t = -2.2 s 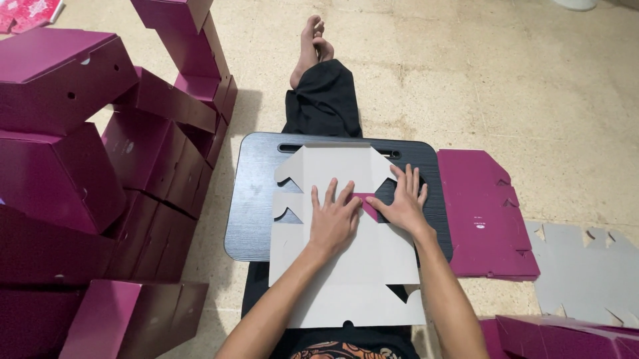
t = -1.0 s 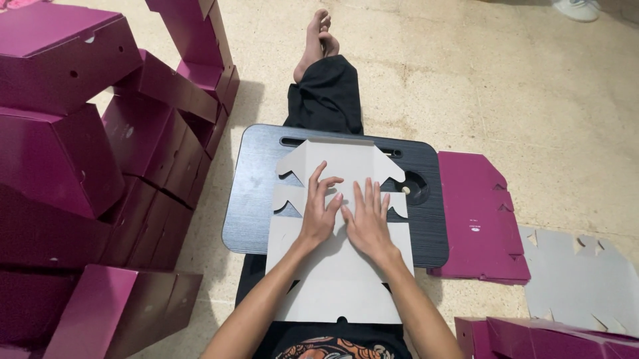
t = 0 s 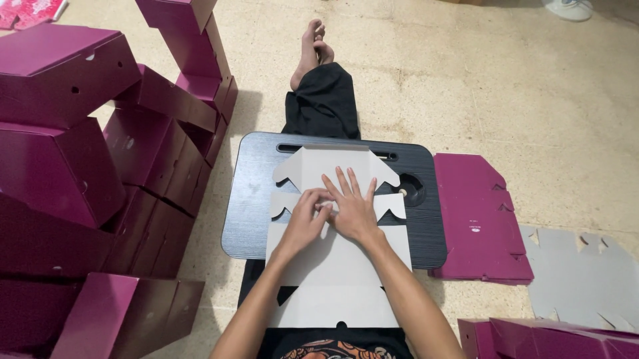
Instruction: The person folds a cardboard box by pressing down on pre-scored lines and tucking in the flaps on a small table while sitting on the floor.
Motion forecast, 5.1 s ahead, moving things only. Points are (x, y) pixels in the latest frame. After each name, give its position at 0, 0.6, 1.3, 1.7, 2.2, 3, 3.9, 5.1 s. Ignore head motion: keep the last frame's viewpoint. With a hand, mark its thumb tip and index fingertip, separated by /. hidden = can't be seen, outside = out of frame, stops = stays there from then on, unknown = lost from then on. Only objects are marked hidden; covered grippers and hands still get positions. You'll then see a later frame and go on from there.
left hand: (331, 206)/(335, 198) (273, 214)/(272, 207) (318, 224)/(320, 214) (307, 215)/(312, 205) (302, 213)/(309, 206) (304, 221)/(304, 207) (304, 223)/(303, 206) (303, 228)/(305, 207)
right hand: (326, 211)/(322, 178) (316, 203)/(323, 178) (318, 207)/(326, 183) (319, 209)/(324, 194) (318, 213)/(324, 202) (320, 204)/(324, 203) (322, 200)/(324, 202) (339, 193)/(325, 195)

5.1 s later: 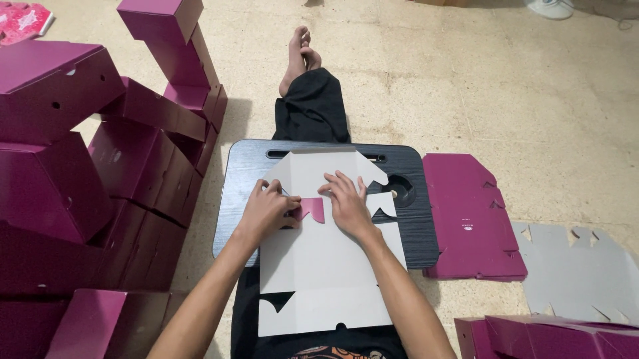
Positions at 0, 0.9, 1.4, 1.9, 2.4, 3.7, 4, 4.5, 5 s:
flat cardboard box blank, white inside and magenta outside: (329, 239) (329, 240) (326, 237) (324, 240) (312, 239) (324, 236) stops
left hand: (297, 228)/(298, 208) (275, 230)/(267, 221) (344, 275)/(343, 260) (352, 288)/(364, 264) (337, 276)/(345, 245) (347, 281)/(344, 245) (340, 269)/(347, 234) (344, 273)/(347, 236) (347, 264)/(345, 234)
right hand: (331, 193)/(317, 195) (335, 205)/(329, 198) (382, 272)/(403, 246) (387, 257)/(387, 238) (362, 259)/(359, 252) (356, 218)/(353, 200) (354, 217)/(354, 200) (357, 222)/(358, 198) (358, 223)/(365, 193)

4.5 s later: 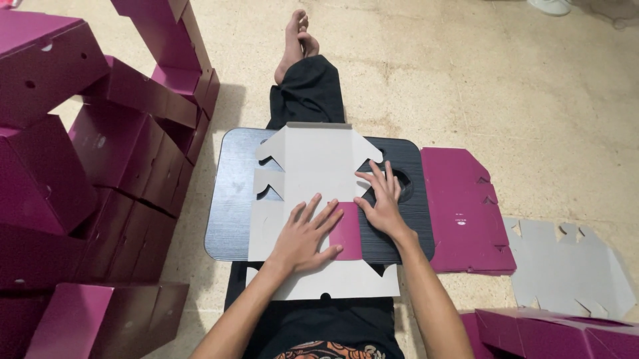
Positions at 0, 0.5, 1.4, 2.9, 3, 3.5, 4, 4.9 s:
left hand: (341, 246)/(344, 212) (344, 238)/(342, 210) (343, 237)/(342, 209) (342, 237)/(342, 209) (342, 238)/(342, 208) (342, 237)/(342, 209) (342, 236)/(341, 207) (286, 242)/(249, 212)
right hand: (354, 200)/(355, 175) (355, 201)/(362, 170) (353, 246)/(361, 205) (353, 253)/(364, 207) (353, 256)/(366, 206) (354, 206)/(365, 179) (351, 235)/(363, 198) (296, 227)/(294, 208)

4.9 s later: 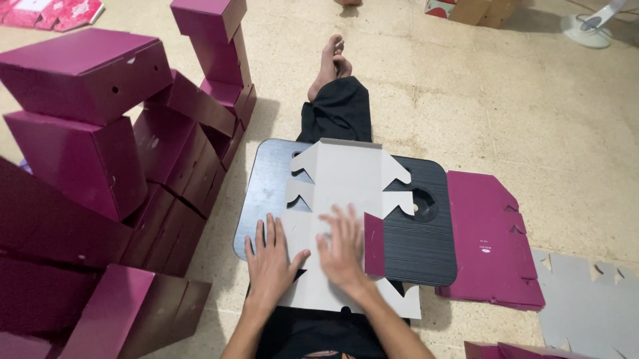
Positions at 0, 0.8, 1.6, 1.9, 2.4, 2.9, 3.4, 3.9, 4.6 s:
flat cardboard box blank, white inside and magenta outside: (347, 225) (358, 222) (349, 214) stops
left hand: (308, 251)/(276, 218) (319, 238)/(332, 213) (340, 240)/(328, 210) (328, 237)/(329, 210) (322, 229)/(326, 210) (320, 247)/(326, 210) (323, 233)/(328, 210) (322, 255)/(328, 210) (324, 252)/(329, 210)
right hand: (320, 236)/(319, 218) (363, 213)/(366, 201) (335, 224)/(336, 199) (329, 253)/(334, 204) stops

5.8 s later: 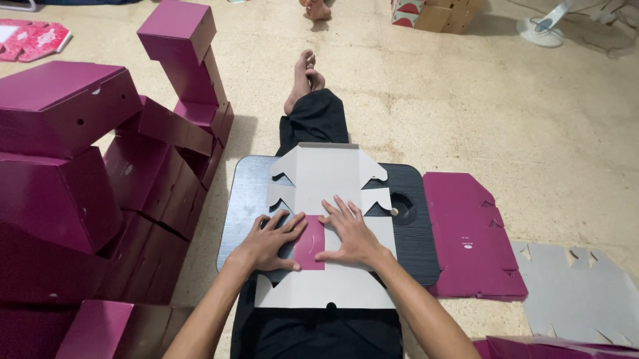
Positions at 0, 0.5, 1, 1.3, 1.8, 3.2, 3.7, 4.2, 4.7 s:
flat cardboard box blank, white inside and magenta outside: (329, 223) (328, 225) (325, 221) (327, 216) (331, 219) (329, 220) (330, 217) (363, 228) (353, 230)
left hand: (305, 270)/(306, 222) (345, 292)/(346, 267) (299, 298)/(305, 269) (290, 258)/(309, 234) (309, 275)/(315, 257) (302, 281)/(316, 256) (286, 262)/(321, 229) (291, 232)/(293, 235) (268, 240)/(290, 218)
right hand: (311, 262)/(319, 223) (341, 219)/(330, 222) (342, 307)/(326, 276) (338, 274)/(334, 254) (308, 280)/(312, 226) (349, 283)/(357, 227) (354, 282)/(363, 252) (322, 308)/(317, 275) (308, 251)/(303, 229)

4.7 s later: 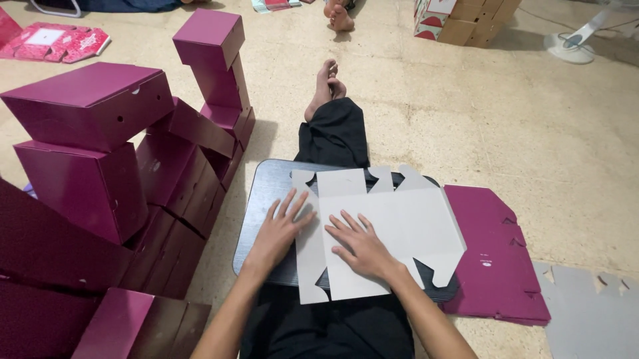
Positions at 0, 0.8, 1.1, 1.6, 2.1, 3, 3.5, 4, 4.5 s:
flat cardboard box blank, white inside and magenta outside: (374, 233) (378, 242) stops
left hand: (290, 238)/(313, 218) (299, 289)/(302, 261) (302, 253)/(297, 243) (310, 258)/(311, 249) (307, 266)/(308, 253) (293, 262)/(313, 244) (304, 264)/(303, 254) (302, 266)/(310, 241) (293, 265)/(307, 233)
right hand: (330, 251)/(325, 230) (328, 255)/(320, 235) (328, 256)/(319, 238) (314, 256)/(323, 240) (309, 271)/(319, 231) (309, 265)/(320, 219) (307, 265)/(320, 223) (309, 268)/(321, 222) (312, 261)/(320, 223)

